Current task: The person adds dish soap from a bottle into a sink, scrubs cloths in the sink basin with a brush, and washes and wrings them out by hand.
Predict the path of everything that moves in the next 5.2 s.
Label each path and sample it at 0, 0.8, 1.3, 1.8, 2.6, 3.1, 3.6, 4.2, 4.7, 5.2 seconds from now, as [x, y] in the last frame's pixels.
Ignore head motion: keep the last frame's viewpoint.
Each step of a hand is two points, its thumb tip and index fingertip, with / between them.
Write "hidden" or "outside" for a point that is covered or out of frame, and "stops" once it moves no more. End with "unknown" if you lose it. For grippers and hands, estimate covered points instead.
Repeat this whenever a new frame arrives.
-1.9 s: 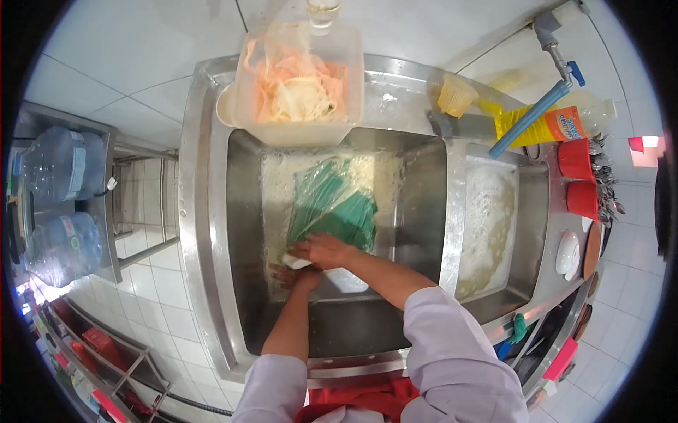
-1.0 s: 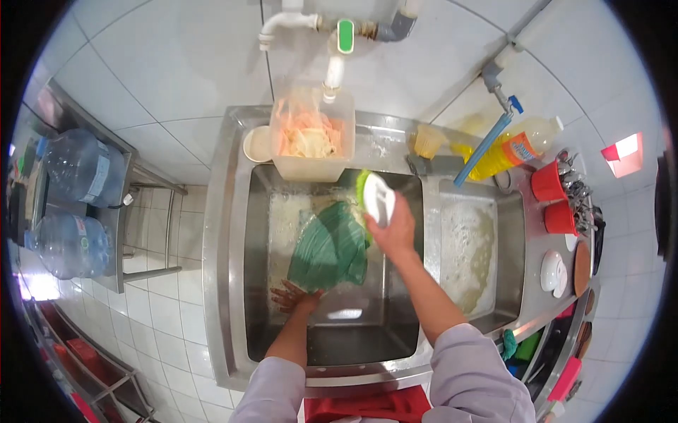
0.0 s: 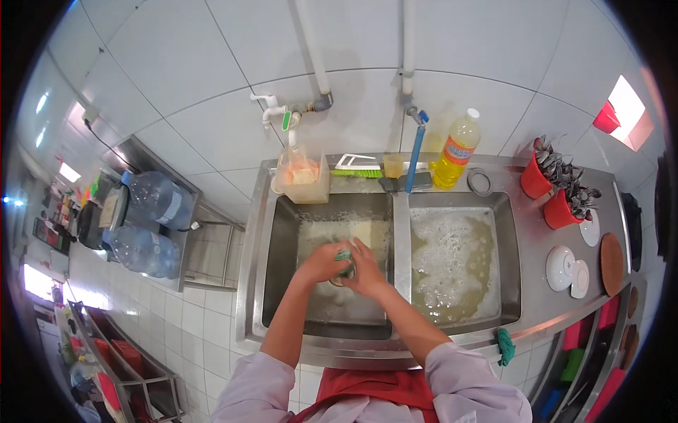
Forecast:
green cloth: [344, 263] [454, 264] [452, 265] [451, 265] [450, 265] [449, 265] [444, 254] [459, 276] [460, 251] [487, 217]
left hand: [342, 255]/[341, 244] [440, 280]/[430, 273] [460, 288]/[452, 283] [437, 259]/[437, 260] [436, 270]/[447, 265] [442, 252]/[440, 257] [449, 273]/[447, 272] [461, 266]/[459, 262] [452, 235]/[452, 235] [486, 192]/[484, 191]
right hand: [342, 277]/[348, 242] [468, 259]/[465, 246] [453, 275]/[450, 273] [446, 272]/[443, 266] [438, 275]/[441, 272] [453, 256]/[447, 254] [459, 256]/[453, 260] [461, 264]/[458, 266] [472, 245]/[476, 252] [495, 218]/[491, 211]

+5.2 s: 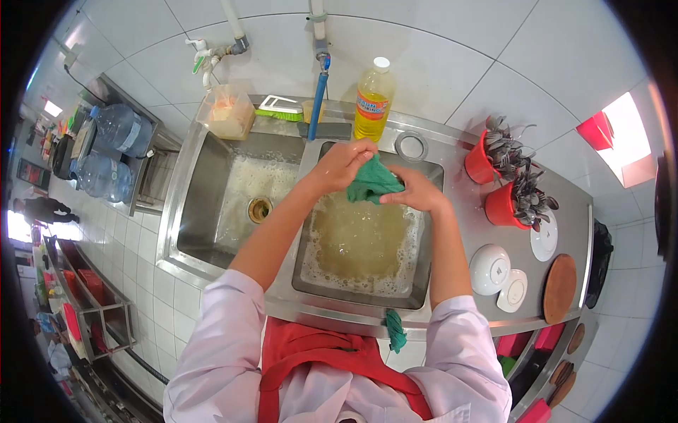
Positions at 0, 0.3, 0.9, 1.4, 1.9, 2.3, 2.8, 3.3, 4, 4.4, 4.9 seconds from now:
green cloth: [372, 181] [378, 181] [369, 200] [367, 229] [356, 214] [363, 224] [351, 229] [354, 249] [352, 236] [364, 243] [365, 237]
left hand: [369, 152]/[371, 150] [376, 130]/[377, 134] [341, 225]/[341, 217] [353, 242]/[358, 213] [361, 216]/[366, 221] [363, 240]/[364, 234] [359, 226]/[360, 229] [372, 253]/[372, 244] [355, 252]/[354, 248] [368, 251]/[367, 246] [357, 243]/[354, 239]
right hand: [387, 185]/[387, 177] [400, 189]/[398, 183] [410, 239]/[406, 228] [380, 238]/[375, 215] [362, 241]/[358, 225] [368, 229]/[367, 211] [366, 249]/[362, 224] [370, 245]/[368, 230] [364, 242]/[364, 228] [367, 243]/[366, 238] [360, 242]/[364, 240]

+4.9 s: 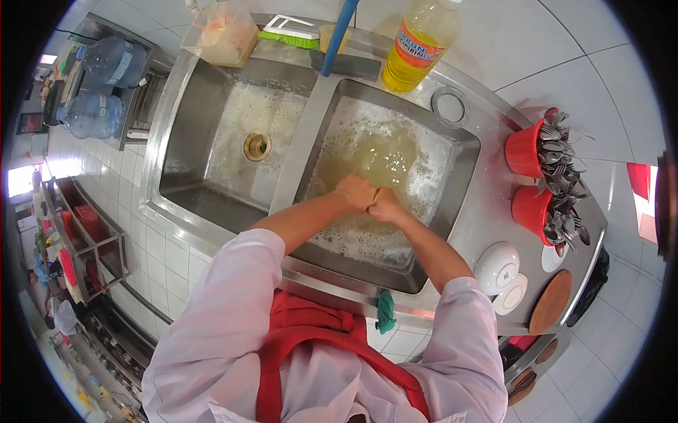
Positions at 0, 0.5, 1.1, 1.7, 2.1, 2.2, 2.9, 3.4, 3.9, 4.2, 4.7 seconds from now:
green cloth: [373, 201] [374, 182] [365, 185] [384, 187] [384, 186] [384, 186] [383, 184] [355, 189] [353, 186] [352, 184] [363, 197]
left hand: [363, 208]/[361, 200] [368, 177]/[370, 167] [359, 178]/[367, 185] [384, 172]/[390, 174] [379, 181]/[384, 187] [376, 182]/[382, 188] [375, 176]/[377, 176] [372, 179]/[374, 179] [372, 184]/[373, 184] [372, 184]/[373, 183] [355, 190]/[355, 189]
right hand: [367, 206]/[372, 203] [380, 175]/[372, 176] [371, 185]/[370, 187] [390, 166]/[382, 167] [376, 178]/[372, 178] [376, 179]/[372, 180] [367, 167]/[359, 165] [354, 171]/[349, 170] [372, 165]/[367, 169] [360, 182]/[354, 180] [365, 197]/[359, 185]

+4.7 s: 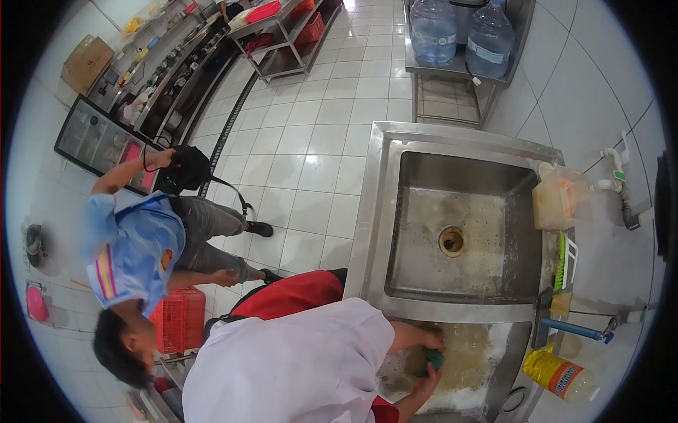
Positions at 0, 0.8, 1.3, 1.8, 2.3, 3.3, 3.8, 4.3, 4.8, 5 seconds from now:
green cloth: [431, 361] [443, 369] [458, 384] [490, 398] [490, 390] [436, 355] [454, 377] [449, 383] [438, 384] [425, 397]
left hand: [436, 353]/[436, 351] [426, 367]/[445, 359] [455, 385]/[462, 381] [489, 400]/[491, 398] [514, 361]/[518, 361] [430, 348]/[445, 344] [455, 374]/[454, 374] [451, 391]/[448, 392] [432, 383]/[450, 383] [441, 389]/[452, 400]
right hand: [434, 365]/[440, 354] [453, 381]/[454, 379] [472, 387]/[470, 391] [484, 389]/[491, 389] outside [430, 364]/[442, 360] [462, 384]/[469, 383] [427, 407]/[455, 404] [434, 385]/[438, 384] [434, 387]/[432, 384]

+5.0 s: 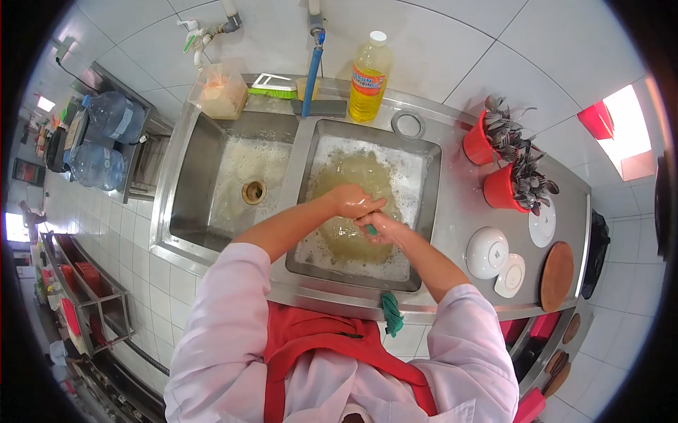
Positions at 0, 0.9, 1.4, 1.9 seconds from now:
green cloth: [371, 227] [368, 207] [369, 185] [347, 167]
left hand: [363, 212]/[380, 198] [369, 221]/[363, 218] [377, 177]/[377, 172] [347, 188]/[340, 180]
right hand: [358, 221]/[355, 222] [373, 210]/[373, 201] [353, 186]/[357, 183] [367, 187]/[366, 169]

